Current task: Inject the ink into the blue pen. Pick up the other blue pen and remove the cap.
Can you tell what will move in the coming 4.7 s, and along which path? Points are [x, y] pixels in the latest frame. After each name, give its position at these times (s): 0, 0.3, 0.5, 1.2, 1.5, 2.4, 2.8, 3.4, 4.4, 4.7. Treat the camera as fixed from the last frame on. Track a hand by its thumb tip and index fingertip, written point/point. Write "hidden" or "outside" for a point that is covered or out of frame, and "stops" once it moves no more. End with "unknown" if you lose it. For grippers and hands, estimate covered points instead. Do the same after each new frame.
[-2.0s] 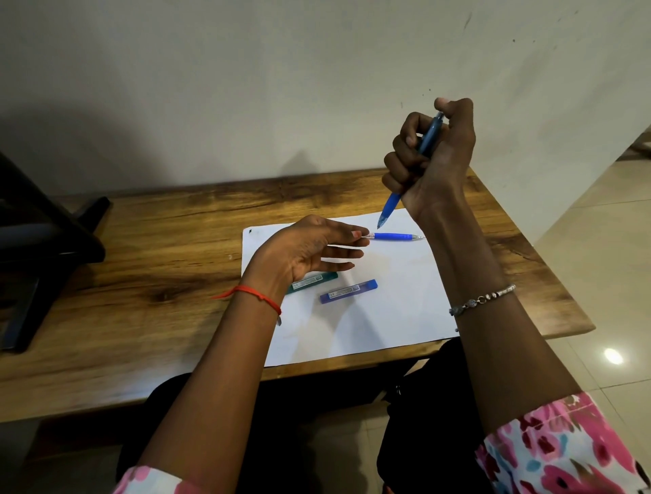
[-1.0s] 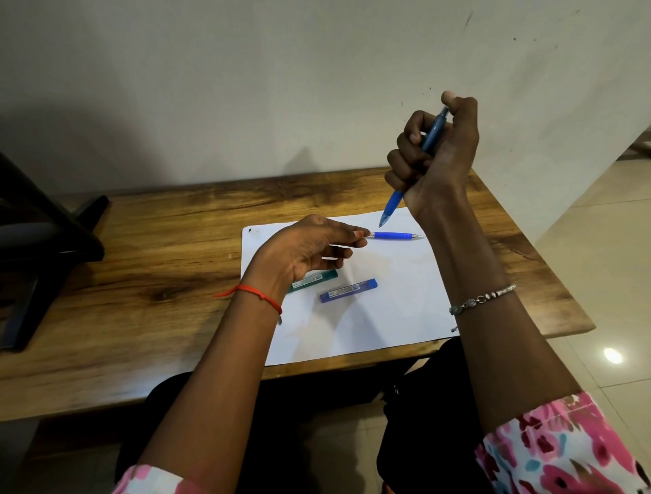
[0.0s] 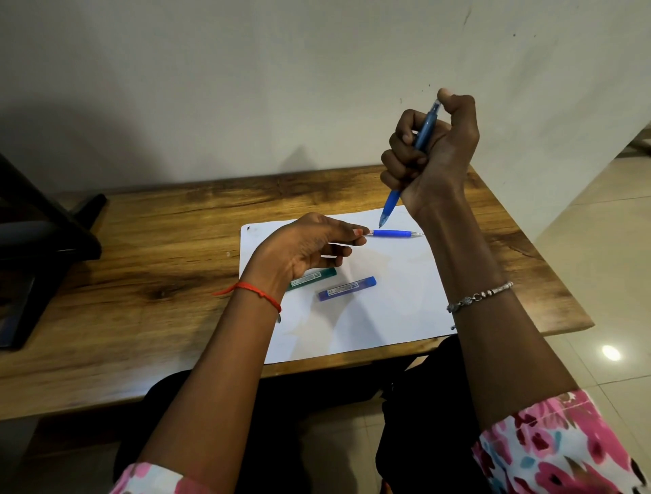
light blue mechanical pencil: [411, 164] [411, 164] [411, 164] [400, 151] [371, 140] [331, 206] [334, 221] [345, 222] stops
blue and silver mechanical pencil: [375, 233] [375, 233] [375, 233] [375, 233] [375, 233] [375, 233] [375, 233] [375, 233] [341, 211] [314, 228]
silver pencil end cap: hidden hidden hidden hidden hidden [328, 231] [328, 231] [328, 231] [314, 160] [339, 182]
left hand: [361, 237]/[369, 237] [361, 237]/[369, 238] [359, 235]/[371, 236] [344, 221]/[371, 200] [326, 211]/[352, 186] [281, 226]/[291, 230] [287, 229]/[293, 234] [296, 230]/[297, 233] [335, 188]/[346, 195] [338, 204]/[344, 208]
right hand: [433, 98]/[415, 144] [438, 103]/[422, 143] [440, 103]/[420, 144] [435, 127]/[424, 133] [417, 135]/[408, 136] [366, 211]/[363, 204] [361, 220]/[356, 216] [363, 223]/[362, 219] [336, 207]/[337, 197] [341, 175]/[340, 185]

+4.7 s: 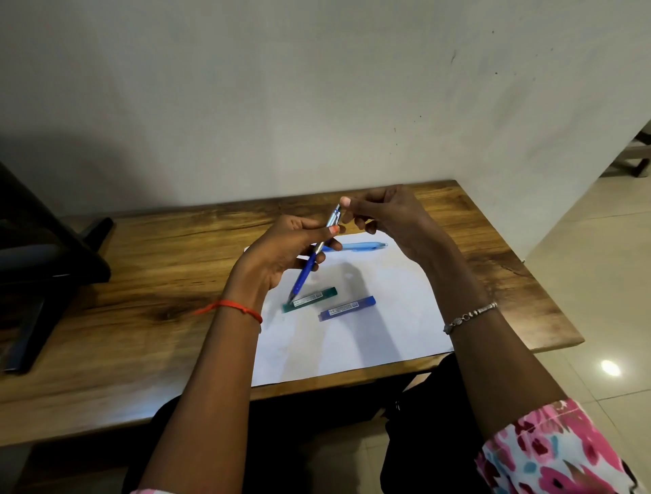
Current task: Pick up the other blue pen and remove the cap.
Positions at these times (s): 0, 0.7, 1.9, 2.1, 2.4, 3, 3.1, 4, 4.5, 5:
blue and silver mechanical pencil: [316, 251] [317, 241] [319, 259] [312, 257] [316, 258] [314, 261] [315, 261] [320, 267] [328, 265] [335, 273]
silver pencil end cap: [339, 208] [347, 207] [367, 226] [384, 246] [386, 250] [390, 259] [390, 259] [391, 267] stops
left hand: [338, 228]/[344, 232] [336, 223]/[341, 236] [343, 241]/[345, 252] [338, 241]/[342, 249] [343, 244]/[345, 250] [341, 245]/[343, 251] [341, 245]/[343, 251] [343, 254]/[345, 260] [324, 277]/[327, 258] [330, 280]/[330, 263]
right hand: [341, 201]/[340, 211] [346, 196]/[344, 210] [369, 218]/[369, 227] [384, 248]/[391, 251] [383, 268]/[391, 258] [393, 254]/[391, 252] [393, 258]/[394, 254] [366, 249]/[358, 238] [371, 262]/[365, 252] [376, 270]/[368, 262]

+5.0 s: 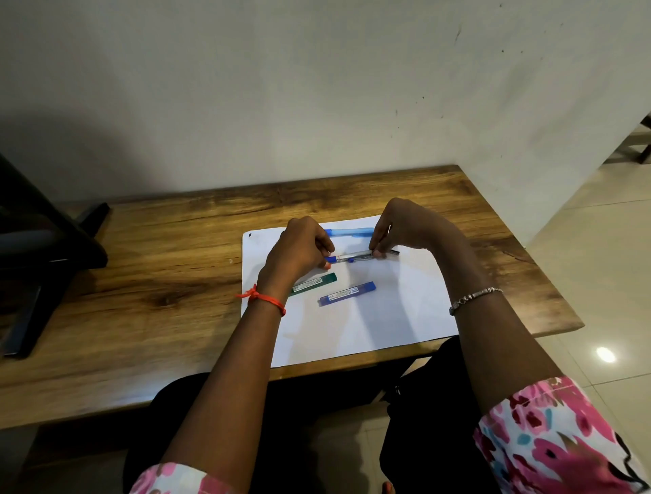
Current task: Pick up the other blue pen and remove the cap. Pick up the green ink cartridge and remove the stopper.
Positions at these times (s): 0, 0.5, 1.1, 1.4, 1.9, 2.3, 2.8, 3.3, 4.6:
green pencil lead case: [310, 284] [310, 284] [309, 287] [312, 286] [343, 236] [350, 215] [343, 216] [333, 217] [339, 233]
green lead case stopper: [334, 277] [334, 277] [333, 279] [334, 271] [349, 212] [354, 188] [371, 195] hidden hidden
left hand: [330, 265]/[330, 249] [332, 263]/[329, 250] [326, 282]/[315, 273] [329, 278]/[316, 274] [343, 218]/[345, 223] [341, 210]/[357, 205] [339, 209]/[351, 209] [333, 205]/[342, 210] [340, 226]/[353, 220]
right hand: [376, 256]/[369, 248] [375, 249]/[370, 240] [371, 241]/[370, 235] [365, 236]/[364, 232] [347, 202]/[344, 207] [348, 177]/[345, 187] [360, 188]/[350, 194] [361, 216]/[350, 214] [363, 211]/[356, 213]

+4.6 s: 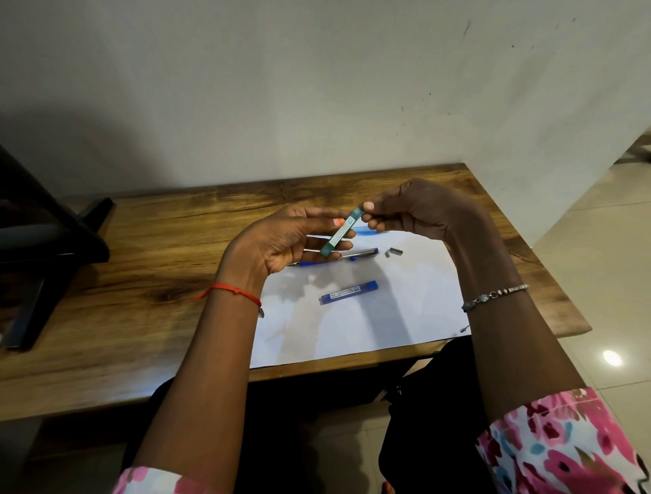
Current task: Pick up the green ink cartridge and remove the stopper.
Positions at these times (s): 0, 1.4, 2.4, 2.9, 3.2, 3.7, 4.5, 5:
green pencil lead case: [342, 231] [339, 229] [337, 227] [334, 207] [340, 215] [336, 214] [337, 219] [335, 229]
green lead case stopper: hidden hidden hidden hidden hidden [396, 160] [354, 191] [355, 203]
thin pencil lead: hidden [360, 202] [363, 189] [388, 162] [365, 172] hidden hidden hidden
left hand: [343, 224]/[356, 219] [340, 225]/[352, 217] [337, 220]/[351, 214] [331, 205]/[347, 201] [338, 210]/[353, 206] [334, 209]/[348, 207] [334, 214]/[347, 214] [336, 223]/[349, 225]
right hand: [366, 209]/[360, 211] [355, 192]/[361, 204] [362, 176]/[366, 186] [388, 146]/[387, 164] [363, 160]/[369, 173] [396, 166]/[380, 153] [355, 200]/[346, 176] [357, 211]/[345, 188]

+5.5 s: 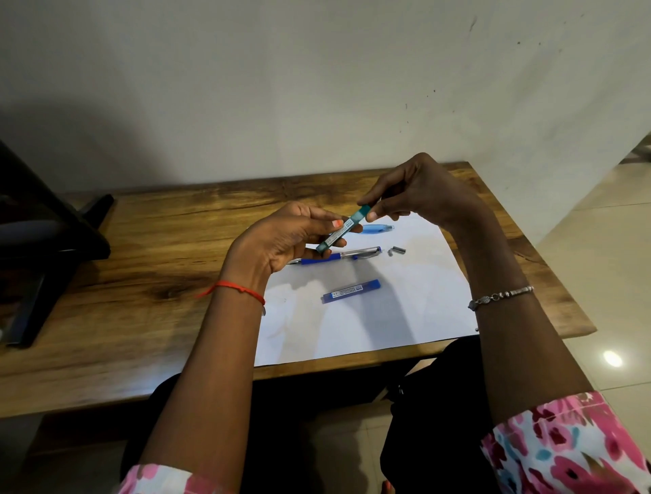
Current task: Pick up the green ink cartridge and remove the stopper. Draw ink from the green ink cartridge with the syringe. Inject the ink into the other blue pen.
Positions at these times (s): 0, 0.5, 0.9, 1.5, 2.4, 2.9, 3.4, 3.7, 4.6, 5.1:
blue and silver mechanical pencil: [338, 256] [338, 256] [338, 256] [338, 256] [344, 239] [348, 191] [349, 195] stops
green pencil lead case: [342, 230] [340, 228] [335, 263] [335, 269] stops
green lead case stopper: [364, 210] [361, 212] [356, 252] [360, 263] stops
thin pencil lead: hidden hidden hidden [358, 213] [397, 162] [419, 122] [410, 127] [404, 130] hidden hidden
left hand: [342, 225]/[353, 227] [337, 218]/[349, 225] [327, 213]/[335, 218] [347, 220]/[356, 221] [330, 231]/[329, 235] [338, 201]/[350, 194] [342, 203]/[354, 195] stops
right hand: [366, 218]/[359, 204] [363, 221]/[356, 206] [356, 263]/[350, 249] [360, 204]/[359, 210] [395, 166]/[390, 170] [416, 125]/[416, 117] [406, 127]/[410, 116] [406, 128]/[404, 119] [398, 251]/[393, 241] [391, 259]/[389, 242]

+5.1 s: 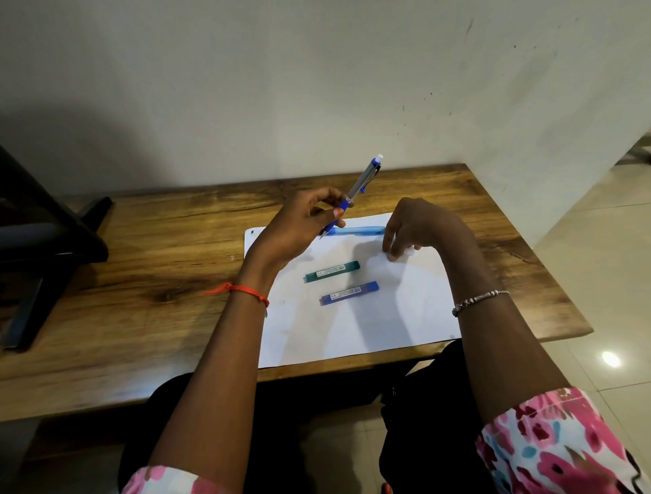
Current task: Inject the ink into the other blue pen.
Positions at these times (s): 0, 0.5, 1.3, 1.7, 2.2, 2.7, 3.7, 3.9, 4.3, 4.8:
silver pencil end cap: [395, 252] [395, 252] [395, 252] [395, 252] [395, 252] [395, 252] [390, 223] [408, 148] [393, 147] [386, 158]
small grey pencil eraser: [389, 256] [382, 178] [383, 154] [379, 157] [376, 167] [378, 172] [379, 155] [383, 155] [388, 160] hidden
left hand: [340, 209]/[350, 202] [339, 209]/[351, 203] [342, 211]/[353, 204] [341, 213]/[353, 208] [338, 219]/[350, 213] [338, 223]/[350, 217] [342, 215]/[353, 208] [345, 216]/[355, 209] [348, 219]/[359, 213] [349, 220]/[360, 214]
right hand: [386, 261]/[385, 244] [382, 181]/[381, 178] [387, 153]/[383, 143] [385, 159]/[379, 150] [379, 168]/[375, 161] [383, 180]/[375, 172] [391, 216]/[392, 213] [413, 152]/[403, 144] [400, 149]/[394, 131] [391, 158]/[387, 140]

